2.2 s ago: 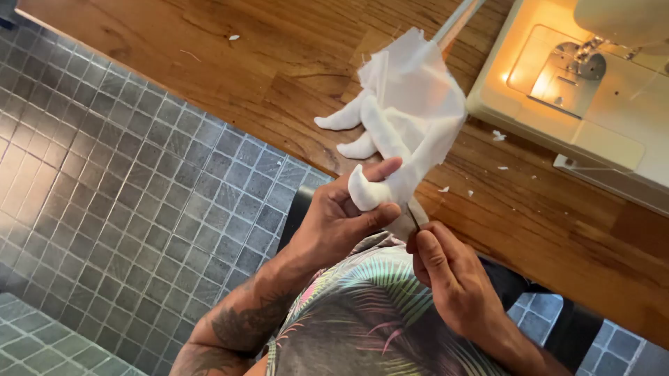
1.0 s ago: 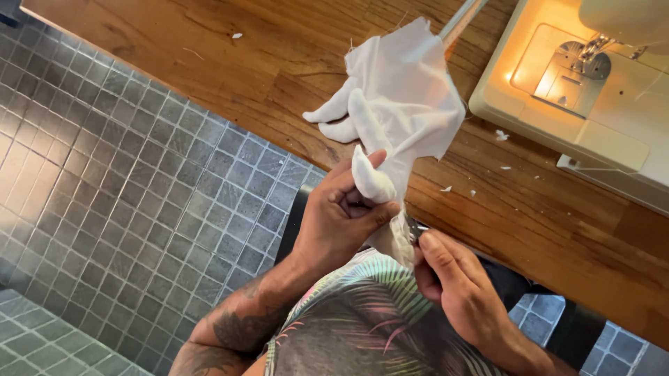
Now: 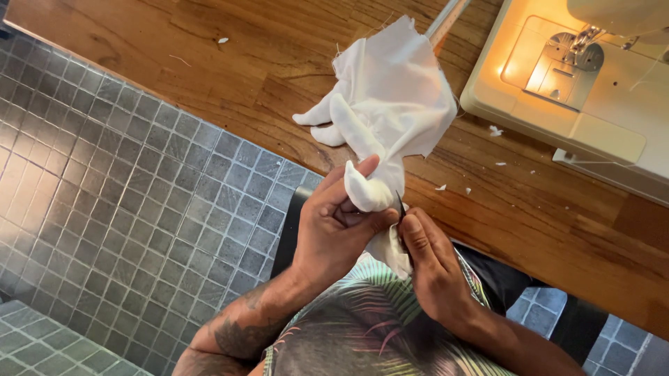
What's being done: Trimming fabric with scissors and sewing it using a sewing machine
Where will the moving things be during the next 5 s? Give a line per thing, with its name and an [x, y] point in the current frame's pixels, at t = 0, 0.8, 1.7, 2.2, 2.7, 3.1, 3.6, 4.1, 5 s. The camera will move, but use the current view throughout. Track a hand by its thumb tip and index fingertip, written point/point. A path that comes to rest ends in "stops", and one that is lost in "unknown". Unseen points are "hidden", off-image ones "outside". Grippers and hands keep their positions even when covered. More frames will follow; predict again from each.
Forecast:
white fabric piece with stuffed horns: [385, 136] [385, 138] [381, 139] [379, 142] [374, 144] [369, 147] [365, 149] [370, 152] [386, 148]
small blue-handled thread snips: [402, 212] [407, 214] [405, 213] [400, 209] [396, 203] [395, 200] [393, 207] [393, 198] [447, 152]
left hand: [396, 217]/[377, 163] [397, 219]/[376, 163] [400, 224]/[381, 168] [394, 223]/[377, 170] [389, 225]/[372, 172] [388, 223]/[369, 171] [382, 228]/[358, 165] [387, 231]/[367, 170] [398, 221]/[394, 181]
right hand: [408, 217]/[409, 248] [417, 219]/[410, 250] [414, 216]/[413, 248] [407, 212]/[409, 244] [403, 204]/[408, 234] [405, 203]/[407, 235] [404, 209]/[409, 241] [403, 205]/[399, 230] [414, 152]/[408, 154]

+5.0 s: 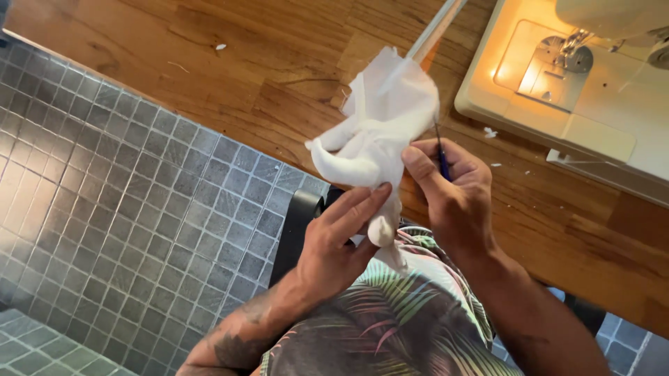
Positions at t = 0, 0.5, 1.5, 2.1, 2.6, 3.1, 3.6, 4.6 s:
white fabric piece with stuffed horns: [382, 151] [385, 148] [368, 163] [369, 165] [371, 169] stops
small blue-handled thread snips: [441, 155] [434, 155] [400, 218] [395, 215] [391, 210] [391, 207] [389, 203] [388, 195]
left hand: [395, 223]/[390, 184] [364, 175]/[376, 164] [375, 192]/[347, 183] [378, 198]/[346, 190] [378, 196]/[347, 194] [375, 195]/[348, 187] [372, 197]/[346, 191] [375, 204]/[346, 196]
right hand: [409, 154]/[404, 157] [411, 157]/[407, 163] [411, 227]/[406, 262] [401, 220]/[405, 254] [399, 218]/[404, 247] [398, 214]/[398, 250] [396, 212]/[397, 245] [400, 199]/[399, 235]

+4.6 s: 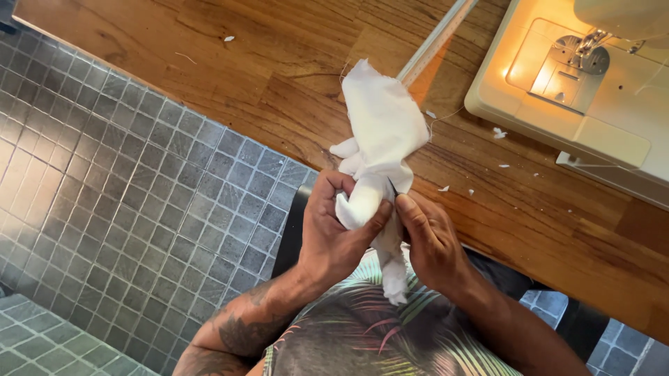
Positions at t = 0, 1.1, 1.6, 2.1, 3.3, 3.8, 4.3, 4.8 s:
white fabric piece with stuffed horns: [379, 169] [381, 170] [380, 161] [390, 177] [414, 171] [402, 165] [400, 172] [386, 173]
small blue-handled thread snips: [395, 193] [392, 190] [408, 197] [416, 215] [548, 146] [403, 219] [406, 214] [401, 212]
left hand: [382, 202]/[354, 193] [385, 210]/[361, 194] [378, 214]/[366, 198] [379, 189]/[377, 174] [386, 177]/[370, 170] [376, 162]/[362, 155] [384, 182]/[362, 161] [383, 191]/[354, 163]
right hand: [407, 197]/[405, 234] [401, 197]/[407, 232] [380, 220]/[383, 202] [394, 228]/[388, 209] [525, 124]/[545, 108] [419, 231]/[401, 250] [414, 222]/[406, 263] [409, 224]/[411, 255]

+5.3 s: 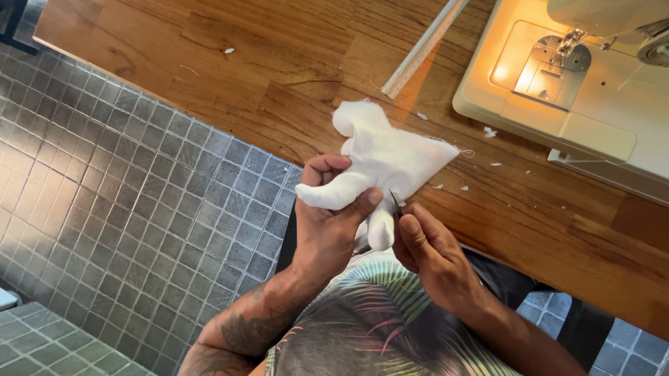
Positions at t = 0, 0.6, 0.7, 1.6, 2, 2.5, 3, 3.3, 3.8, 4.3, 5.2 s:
white fabric piece with stuffed horns: [378, 175] [376, 176] [376, 176] [379, 182] [379, 184] [378, 182] [376, 183] [378, 189] [378, 189] [379, 189] [381, 198]
left hand: [378, 194]/[347, 168] [380, 199]/[347, 171] [381, 199]/[347, 171] [379, 206]/[346, 176] [386, 209]/[351, 180] [382, 207]/[349, 177] [381, 208]/[348, 179] [388, 222]/[358, 187] [385, 219]/[355, 184] [386, 217]/[356, 184] [386, 234]/[368, 198]

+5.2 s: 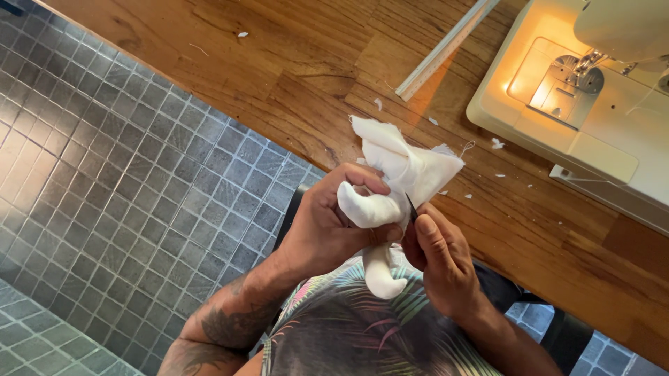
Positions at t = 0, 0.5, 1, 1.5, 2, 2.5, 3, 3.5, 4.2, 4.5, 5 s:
white fabric piece with stuffed horns: [395, 196] [398, 193] [397, 187] [398, 186] [396, 183] [409, 169] [413, 185] [397, 182] [413, 191] [399, 189] [396, 184]
small blue-handled thread snips: [413, 211] [418, 210] [417, 206] [418, 206] [417, 205] [451, 188] [442, 207] [525, 159] [523, 176] [465, 199] [395, 228]
left hand: [396, 233]/[382, 196] [398, 233]/[392, 191] [397, 234]/[397, 176] [397, 232]/[394, 173] [395, 227]/[388, 168] [385, 210]/[387, 182] [402, 159]/[414, 169] [389, 183]/[397, 150] [402, 183]/[395, 160] [389, 171]/[384, 152] [385, 167]/[371, 148]
right hand: [424, 218]/[423, 251] [429, 219]/[429, 249] [427, 214]/[424, 246] [427, 214]/[424, 244] [428, 219]/[419, 251] [423, 185]/[447, 207] [401, 211]/[440, 224] [479, 157]/[476, 171] [482, 148]/[503, 166] [445, 224]/[448, 249] [406, 249]/[399, 279]

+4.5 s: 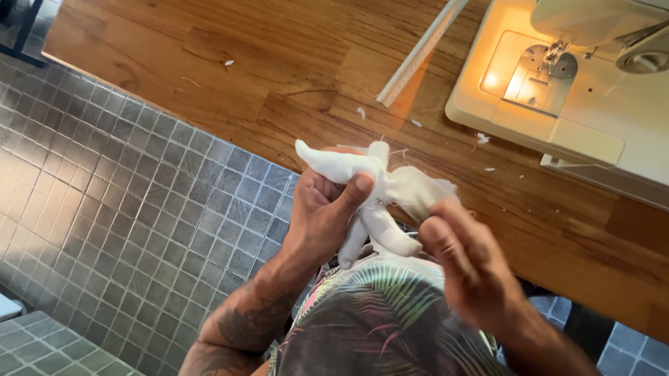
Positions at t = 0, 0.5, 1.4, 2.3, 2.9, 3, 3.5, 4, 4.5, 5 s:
small blue-handled thread snips: [443, 197] [382, 232] [398, 240] [392, 232] [399, 250] [398, 251] [398, 246] [397, 247] [394, 238] [389, 231]
left hand: [366, 178]/[363, 159] [364, 173]/[352, 157] [365, 174]/[359, 161] [374, 188]/[360, 168] [367, 189]/[353, 168] [371, 194]/[354, 170] [371, 196]/[350, 174] [365, 194]/[345, 170] [373, 199]/[349, 173] [369, 199]/[345, 177]
right hand: [428, 223]/[435, 248] [391, 251]/[391, 281] [406, 237]/[386, 269] [395, 235]/[401, 260] [404, 240]/[391, 269] [401, 239]/[390, 270] [400, 235]/[399, 270] [400, 238]/[391, 276] [397, 225]/[391, 265] [394, 228]/[393, 264]

